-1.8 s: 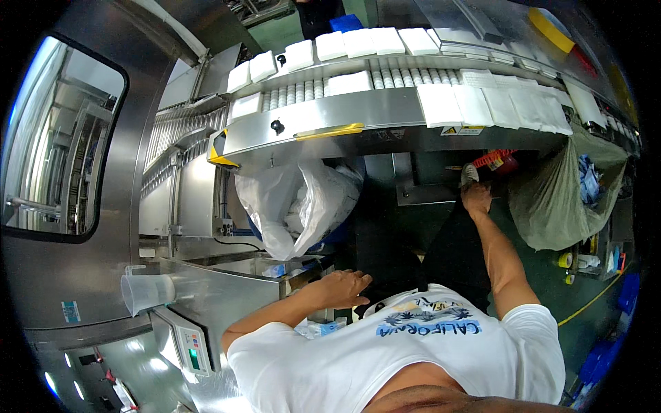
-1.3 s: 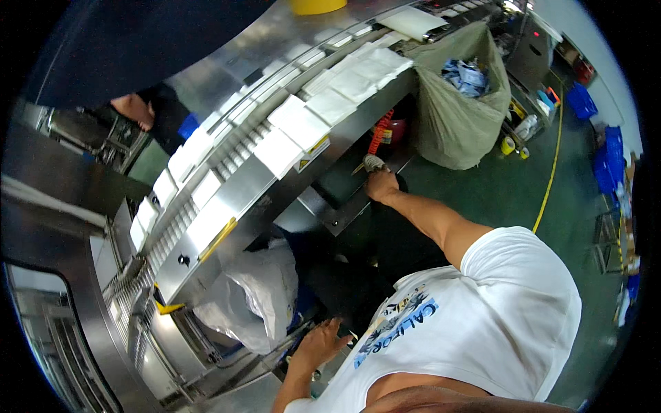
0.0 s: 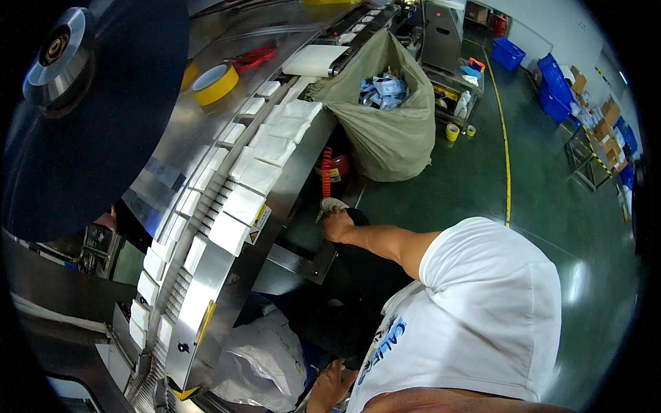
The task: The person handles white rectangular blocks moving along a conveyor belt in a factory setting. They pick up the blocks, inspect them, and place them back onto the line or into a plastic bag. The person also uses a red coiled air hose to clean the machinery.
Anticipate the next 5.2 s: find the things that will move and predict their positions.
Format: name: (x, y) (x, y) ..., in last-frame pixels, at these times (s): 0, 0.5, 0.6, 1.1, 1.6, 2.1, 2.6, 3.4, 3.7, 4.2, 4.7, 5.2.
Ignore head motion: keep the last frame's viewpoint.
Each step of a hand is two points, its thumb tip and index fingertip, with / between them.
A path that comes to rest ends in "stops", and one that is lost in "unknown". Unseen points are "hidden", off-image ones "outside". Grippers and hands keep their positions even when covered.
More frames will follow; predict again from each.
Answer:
left hand: (342, 374)/(340, 360) (359, 371)/(341, 360) (360, 371)/(343, 359) (357, 370)/(341, 362) (359, 371)/(344, 361) (360, 371)/(343, 359) (354, 369)/(339, 360) (361, 372)/(343, 361) (361, 370)/(343, 360) (364, 364)/(348, 356) stops

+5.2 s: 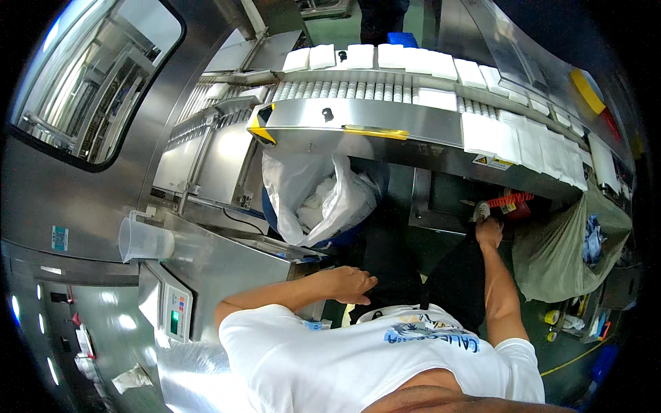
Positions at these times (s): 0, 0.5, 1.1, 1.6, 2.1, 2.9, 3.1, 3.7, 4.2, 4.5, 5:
left hand: (366, 302)/(369, 282) (365, 303)/(365, 285) (353, 293)/(352, 271) (343, 250)/(348, 237) (328, 233)/(338, 230) (361, 305)/(364, 284) (355, 313)/(359, 293) (355, 318)/(361, 295) (358, 317)/(361, 296) stops

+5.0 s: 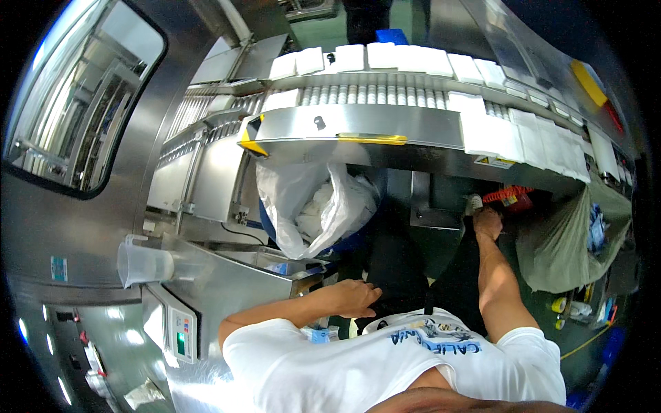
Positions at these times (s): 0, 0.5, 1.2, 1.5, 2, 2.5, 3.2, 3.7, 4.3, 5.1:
left hand: (373, 314)/(373, 295) (365, 315)/(369, 292) (365, 316)/(371, 296) (364, 311)/(374, 299) (369, 311)/(377, 299) (368, 319)/(374, 300) (371, 310)/(370, 289) (361, 300)/(360, 276) (346, 265)/(350, 246) (358, 301)/(355, 279)
right hand: (481, 207)/(485, 215) (478, 209)/(482, 215) (484, 211)/(489, 218) (491, 214)/(494, 220) (488, 211)/(491, 219) (489, 210)/(491, 218) (489, 210)/(495, 216) (491, 216)/(495, 221) (471, 220)/(482, 212) (474, 222)/(484, 219)

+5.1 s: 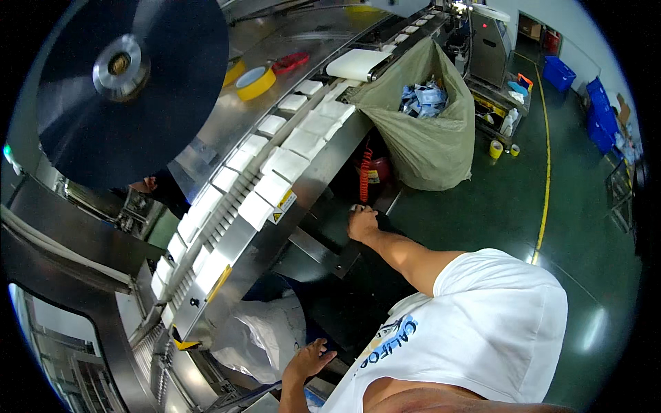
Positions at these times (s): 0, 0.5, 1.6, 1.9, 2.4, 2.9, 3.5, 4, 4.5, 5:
left hand: (335, 352)/(323, 343) (348, 365)/(339, 352) (346, 366)/(336, 351) (346, 364)/(336, 349) (343, 364)/(334, 350) (347, 365)/(337, 349) (350, 359)/(339, 348) (352, 357)/(341, 348) (349, 363)/(339, 349) (343, 363)/(335, 347)

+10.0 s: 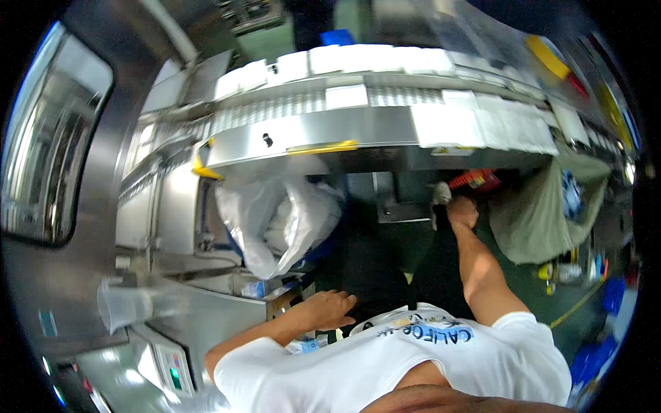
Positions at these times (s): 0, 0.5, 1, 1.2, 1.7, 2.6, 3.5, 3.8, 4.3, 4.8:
left hand: (353, 322)/(349, 303) (348, 322)/(348, 299) (340, 319)/(339, 296) (341, 316)/(340, 293) (344, 320)/(342, 296) (353, 320)/(348, 302) (353, 320)/(354, 300) (349, 321)/(347, 299) (341, 300)/(333, 280) (331, 259)/(320, 241)
right hand: (455, 200)/(458, 206) (452, 199)/(457, 206) (450, 202)/(453, 204) (450, 200)/(453, 203) (449, 200)/(453, 203) (454, 197)/(460, 203) (455, 197)/(461, 202) (450, 200)/(453, 204) (444, 193)/(447, 193) (441, 194)/(443, 191)

